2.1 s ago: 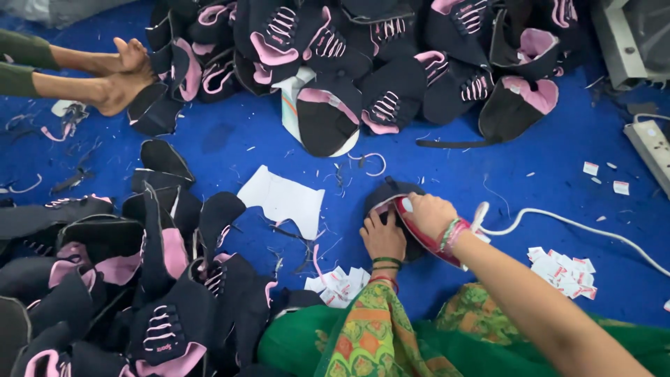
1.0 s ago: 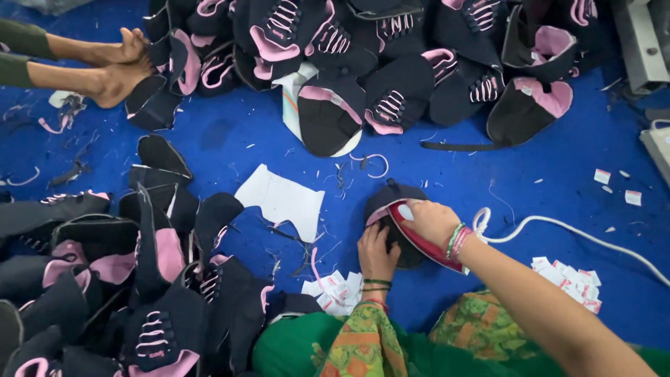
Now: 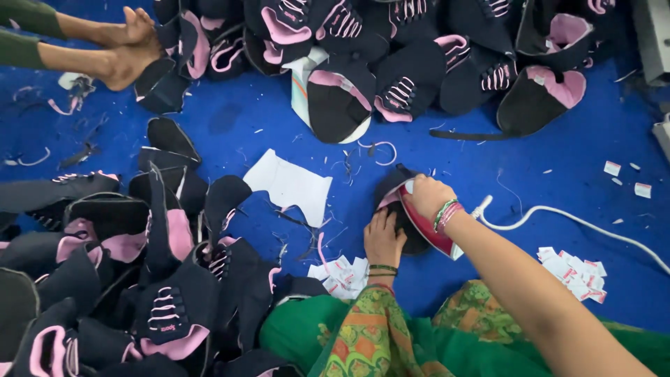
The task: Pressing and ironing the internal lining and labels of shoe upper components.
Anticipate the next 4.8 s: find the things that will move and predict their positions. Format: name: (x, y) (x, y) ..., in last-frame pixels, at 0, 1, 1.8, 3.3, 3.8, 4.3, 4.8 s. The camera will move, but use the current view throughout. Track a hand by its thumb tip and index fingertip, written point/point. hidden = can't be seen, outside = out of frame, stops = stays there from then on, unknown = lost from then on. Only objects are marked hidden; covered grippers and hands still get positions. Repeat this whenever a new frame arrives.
red and white electric iron: (429, 218) (435, 220) (499, 220) (491, 168) stops
navy shoe upper with pink lining: (400, 207) (402, 205) (402, 206) (413, 253) (358, 37) hidden hidden
navy shoe upper with pink lining: (225, 203) (225, 203) (225, 203) (225, 203) (225, 203) (225, 203) (253, 180)
left hand: (401, 229)/(394, 211) (401, 228)/(394, 209) (414, 216)/(399, 189) (299, 251)/(304, 242) outside outside (238, 191)/(236, 177)
right hand: (405, 194)/(421, 185) (409, 201)/(424, 193) (464, 206)/(490, 197) (434, 238)/(428, 215) (437, 57)/(430, 34) (401, 248)/(388, 242) (421, 267)/(410, 261)

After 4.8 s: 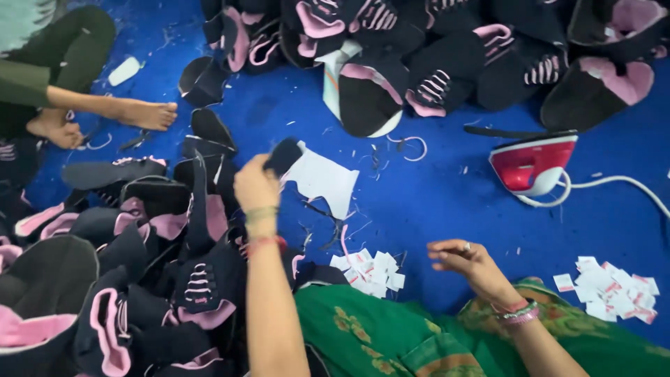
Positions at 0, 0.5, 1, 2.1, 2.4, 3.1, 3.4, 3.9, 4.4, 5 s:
navy shoe upper with pink lining: (283, 159) (443, 220) (439, 217) (440, 216) (441, 207) (445, 206) (439, 207) (442, 198) stops
small white label: hidden hidden hidden (351, 228) (444, 208) (446, 191) (445, 191) hidden hidden hidden
left hand: (269, 170)/(268, 156) (415, 237)/(427, 223) (424, 227)/(434, 204) (343, 233)/(345, 216) (440, 200)/(445, 198) (441, 187)/(440, 186) (387, 200)/(394, 190) (432, 203)/(438, 181) stops
right hand: (444, 255)/(434, 248) (454, 239)/(473, 215) (441, 244)/(438, 223) (434, 243)/(438, 203) (432, 236)/(441, 212) (436, 238)/(452, 194) (437, 238)/(451, 193) (442, 227)/(450, 184) stops

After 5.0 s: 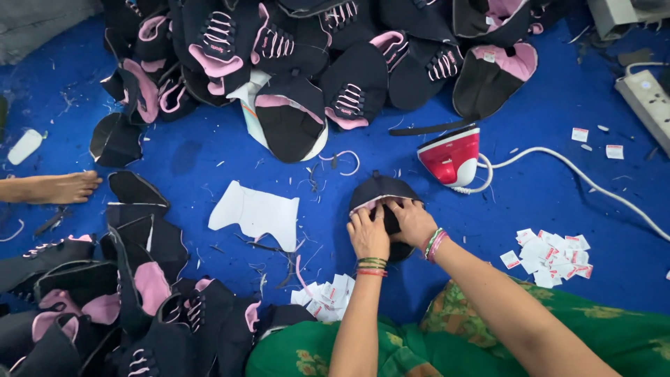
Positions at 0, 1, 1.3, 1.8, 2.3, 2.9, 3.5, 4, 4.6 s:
red and white electric iron: (450, 158) (463, 219) (430, 233) (426, 215) (423, 229) (438, 231) (424, 224) (426, 232) (417, 221)
left hand: (378, 222)/(378, 204) (381, 220)/(380, 201) (382, 221)/(380, 202) (385, 223)/(381, 203) (386, 224)/(381, 207) (384, 234)/(381, 214) (386, 236)/(381, 218) stops
right hand: (391, 239)/(389, 198) (433, 204)/(449, 178) (401, 228)/(411, 202) (393, 210)/(405, 194) (393, 214)/(408, 198) (404, 231)/(410, 207) (397, 209)/(411, 194) (398, 218)/(414, 201) (389, 208)/(402, 195)

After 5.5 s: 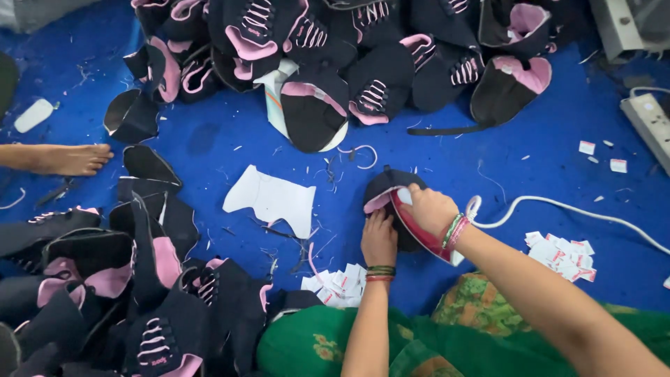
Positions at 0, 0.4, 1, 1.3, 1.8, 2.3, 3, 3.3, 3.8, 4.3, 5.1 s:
red and white electric iron: (427, 223) (430, 215) (466, 157) (486, 174) (482, 174) (476, 159) stops
navy shoe upper with pink lining: (394, 207) (393, 210) (391, 219) (399, 222) hidden hidden hidden hidden hidden hidden hidden
navy shoe upper with pink lining: (155, 253) (155, 253) (155, 253) (155, 253) (155, 253) (148, 191) (402, 213) (393, 221) (403, 217) (403, 217) (397, 221)
small white label: hidden hidden hidden hidden hidden hidden hidden hidden hidden (399, 242) (387, 208)
left hand: (391, 227)/(390, 215) (396, 216)/(386, 194) (389, 231)/(349, 205) (371, 215)/(374, 210) (301, 77)/(279, 50) (133, 218)/(122, 214) (373, 251)/(369, 241) (382, 263)/(383, 250) (363, 245)/(366, 238) (397, 246)/(399, 242) (383, 206)/(380, 203)
right hand: (403, 204)/(416, 189) (404, 205)/(414, 190) (458, 169)/(478, 162) (477, 193)/(481, 180) (475, 192)/(477, 180) (460, 210)/(461, 210) (412, 226)/(406, 211) (483, 220)/(482, 218) (508, 248)/(507, 241) (409, 248)/(409, 248) (400, 240)/(399, 211)

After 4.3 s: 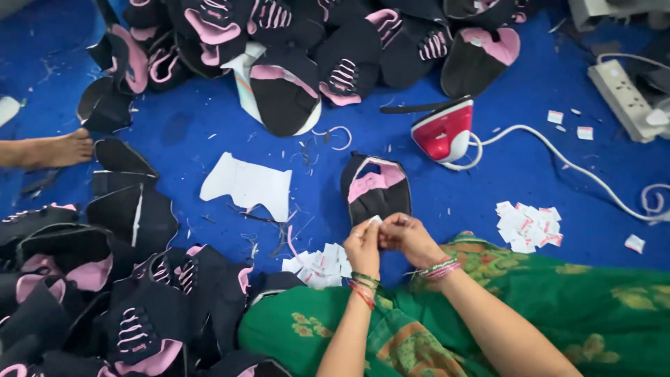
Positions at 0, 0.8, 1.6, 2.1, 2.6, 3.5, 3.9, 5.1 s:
red and white electric iron: (444, 132) (444, 132) (444, 132) (444, 132) (444, 132) (414, 190) (409, 183) (396, 197)
small white label: (376, 220) (365, 187) (370, 184) (364, 185) (364, 178) stops
left hand: (374, 224)/(376, 220) (360, 187)/(357, 184) (365, 184)/(366, 181) (368, 212)/(362, 191) (366, 199)/(361, 179) (366, 195)/(362, 178) (366, 198)/(360, 180) (367, 217)/(350, 190)
right hand: (385, 226)/(387, 225) (377, 218)/(374, 190) (375, 220)/(371, 190) (374, 220)/(369, 192) (375, 207)/(367, 178) (394, 187)/(399, 160) (381, 188)/(385, 166) (377, 190)/(377, 169)

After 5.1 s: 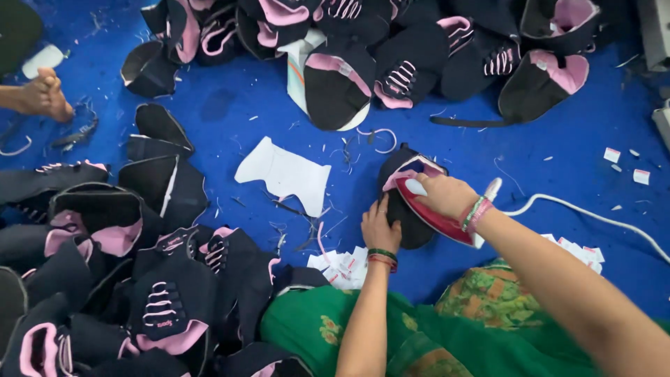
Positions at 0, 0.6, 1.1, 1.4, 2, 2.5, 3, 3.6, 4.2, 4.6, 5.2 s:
red and white electric iron: (438, 209) (461, 213) (438, 205) (429, 214) (467, 207) (426, 198) (497, 222) (509, 154) (500, 170) (503, 178) (503, 178)
navy shoe upper with pink lining: (164, 190) (164, 190) (164, 190) (164, 190) (164, 190) (164, 190) (164, 190) (164, 190) (164, 190) (157, 183) (404, 198)
left hand: (397, 224)/(385, 194) (395, 222)/(385, 192) (396, 221)/(387, 193) (394, 218)/(392, 189) (389, 213)/(382, 190) (390, 214)/(382, 191) (407, 206)/(406, 184) (391, 215)/(367, 194) (271, 93)/(234, 63) (185, 202)/(144, 192) (395, 187)/(398, 189)
right hand: (416, 199)/(418, 178) (433, 205)/(437, 192) (416, 190)/(421, 171) (407, 202)/(412, 180) (432, 194)/(440, 186) (403, 179)/(412, 165) (464, 204)/(486, 192) (497, 169)/(519, 170) (482, 193)/(507, 185) (465, 238)/(474, 243) (417, 226)/(415, 209)

